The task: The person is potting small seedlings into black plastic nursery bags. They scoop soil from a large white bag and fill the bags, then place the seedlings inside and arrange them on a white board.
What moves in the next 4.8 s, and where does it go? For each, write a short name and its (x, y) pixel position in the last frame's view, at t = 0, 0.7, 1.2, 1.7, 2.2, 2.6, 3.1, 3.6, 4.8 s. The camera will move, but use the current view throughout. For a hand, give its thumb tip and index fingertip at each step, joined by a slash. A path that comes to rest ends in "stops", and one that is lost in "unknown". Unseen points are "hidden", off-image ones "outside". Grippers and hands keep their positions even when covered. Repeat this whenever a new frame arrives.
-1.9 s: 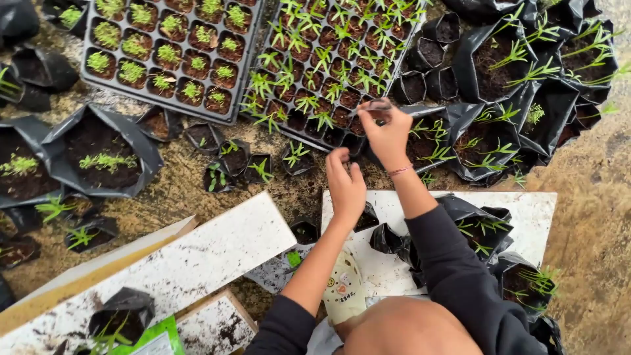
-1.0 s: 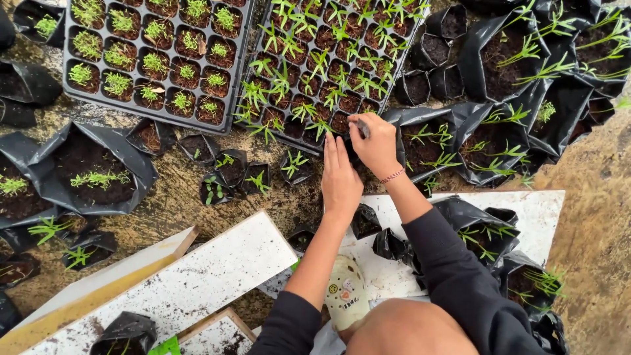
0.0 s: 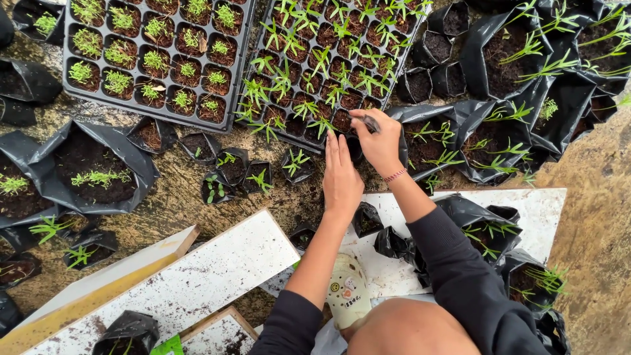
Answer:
metal spoon: (369, 122) (377, 113) (382, 112) (387, 130) (444, 92) (392, 139) (233, 254) (198, 352) outside
brown soil plug: (341, 120) (341, 120) (343, 123) (349, 134) (356, 153) (360, 187) (217, 306) outside outside
left hand: (347, 167)/(341, 137) (348, 168)/(339, 135) (348, 154)/(332, 128) (356, 142)/(339, 124) (367, 163)/(348, 146) (372, 208)/(351, 177) outside/(206, 305) outside outside
right hand: (355, 119)/(351, 109) (355, 117)/(352, 111) (360, 115)/(356, 110) (366, 128)/(363, 123) (411, 107)/(403, 112) (374, 161)/(369, 150) (238, 291)/(238, 276) outside outside

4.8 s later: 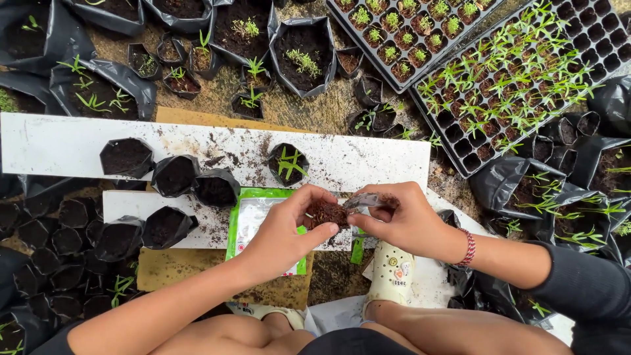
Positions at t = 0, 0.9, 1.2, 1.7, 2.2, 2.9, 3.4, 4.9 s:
metal spoon: (367, 201) (371, 197) (345, 231) (367, 194) (410, 124) (573, 127) (536, 157) (493, 170)
brown soil plug: (325, 214) (331, 216) (321, 220) (341, 218) (308, 171) (404, 121) (470, 138) (466, 151)
left hand: (332, 225)/(335, 200) (337, 228)/(335, 198) (349, 232)/(341, 211) (348, 234)/(345, 208) (309, 183)/(303, 161) (409, 134)/(402, 105) (472, 146)/(465, 136) (465, 187)/(467, 160)
right hand: (356, 217)/(348, 207) (358, 210)/(350, 201) (342, 224)/(326, 217) (354, 207)/(337, 198) (411, 149)/(401, 154) (543, 130)/(528, 133) (512, 154)/(513, 148) (487, 167)/(487, 161)

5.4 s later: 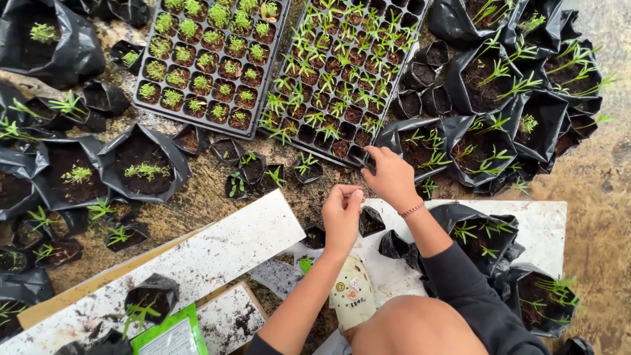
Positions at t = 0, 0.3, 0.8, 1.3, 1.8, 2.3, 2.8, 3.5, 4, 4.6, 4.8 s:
left hand: (357, 192)/(360, 191) (342, 196)/(350, 199) (307, 185)/(323, 171) (374, 245)/(343, 188) (354, 248)/(357, 229) (238, 260)/(237, 277) (129, 343)/(135, 310) outside outside outside outside
right hand: (366, 172)/(365, 152) (365, 175)/(367, 152) (345, 239)/(328, 177) (355, 171)/(299, 180) (365, 165)/(342, 158) (377, 169)/(379, 181) (270, 183)/(266, 188) (262, 249)/(255, 217) (267, 280)/(254, 254) (236, 253)/(217, 222) (215, 266)/(198, 233)

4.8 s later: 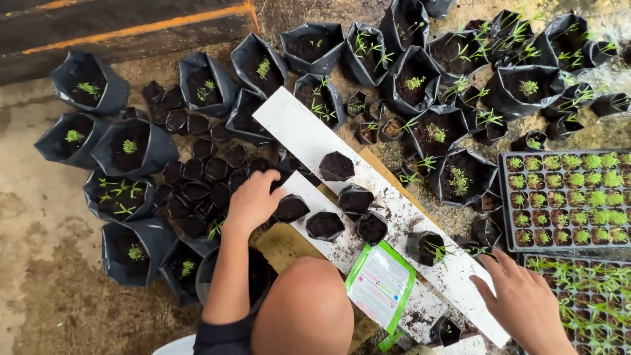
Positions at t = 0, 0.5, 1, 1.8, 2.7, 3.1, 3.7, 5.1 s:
small black bag of soil: (290, 208) (289, 205) (294, 130) stops
small black bag of soil: (336, 167) (336, 167) (336, 167) (337, 167) (328, 146) stops
small black bag of soil: (355, 201) (355, 201) (355, 201) (355, 201) (357, 200) (351, 180) (352, 166) (352, 166)
small black bag of soil: (372, 228) (372, 228) (372, 228) (372, 228) (372, 228) (372, 228) (372, 229) (379, 197)
small black bag of soil: (324, 226) (324, 226) (324, 226) (324, 226) (324, 226) (324, 226) (324, 226) (390, 242)
left hand: (283, 188)/(279, 178) (291, 191)/(295, 189) (282, 121)/(286, 122) (330, 157)/(326, 148) (354, 195)/(353, 177) (338, 170)/(342, 166) (373, 228)/(384, 212) (389, 218)/(392, 222)
right hand: (470, 280)/(481, 256) (468, 282)/(477, 256) (465, 286)/(475, 260) (455, 298)/(461, 272) (455, 308)/(463, 281) (456, 312)/(464, 284) (451, 313)/(458, 286) (444, 316)/(451, 294)

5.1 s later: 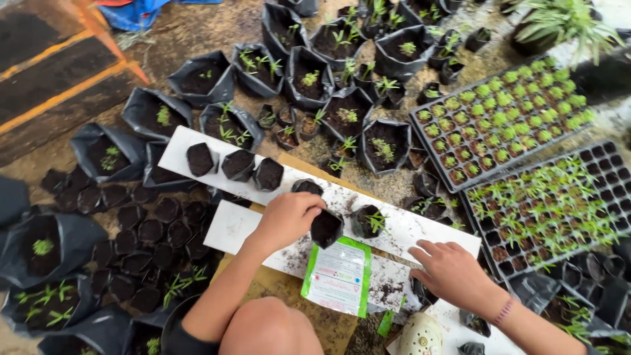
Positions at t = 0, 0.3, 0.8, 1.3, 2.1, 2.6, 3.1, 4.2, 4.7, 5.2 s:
small black bag of soil: (325, 228) (334, 212) stops
small black bag with seedlings: (368, 221) (368, 221) (362, 221) (419, 182) (404, 189) stops
left hand: (318, 207)/(326, 210) (328, 200)/(330, 201) (345, 200)/(338, 197) (356, 192)/(346, 190) (340, 164)/(339, 156) (223, 190)/(219, 168) (277, 159)/(271, 132) (449, 162)/(455, 142) unknown
right hand: (410, 274)/(409, 251) (390, 247)/(390, 225) (375, 220)/(370, 214) (432, 182)/(424, 179) (427, 169)/(418, 166) (445, 153)/(440, 147) (451, 157)/(446, 146) (551, 265)/(554, 250) (529, 267)/(530, 256) (538, 317)/(542, 297)

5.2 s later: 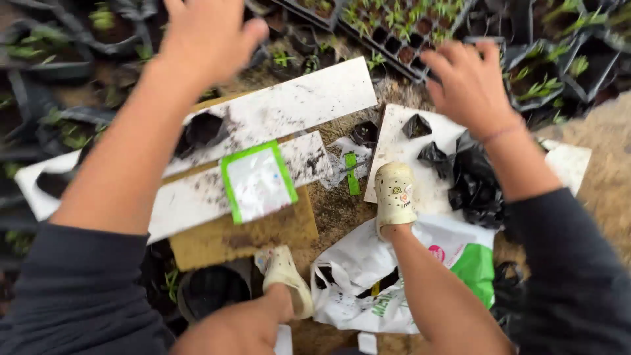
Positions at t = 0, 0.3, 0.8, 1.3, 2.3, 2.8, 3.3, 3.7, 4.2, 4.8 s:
empty black nursery bag: (434, 157) (434, 157) (434, 157) (432, 147) (307, 335) (373, 341) outside outside outside outside
large white soil bag: (394, 276) (394, 276) (394, 276) (394, 276) (394, 276) (394, 276) (394, 276) (394, 276) (384, 266) (374, 265)
right hand: (427, 79)/(420, 58) (418, 159)/(410, 133) (359, 170)/(363, 157) (422, 165)/(425, 158) (367, 342)/(355, 329) outside (349, 330)/(337, 302) (361, 269)/(361, 254) (369, 247)/(383, 252) (347, 206)/(352, 210)

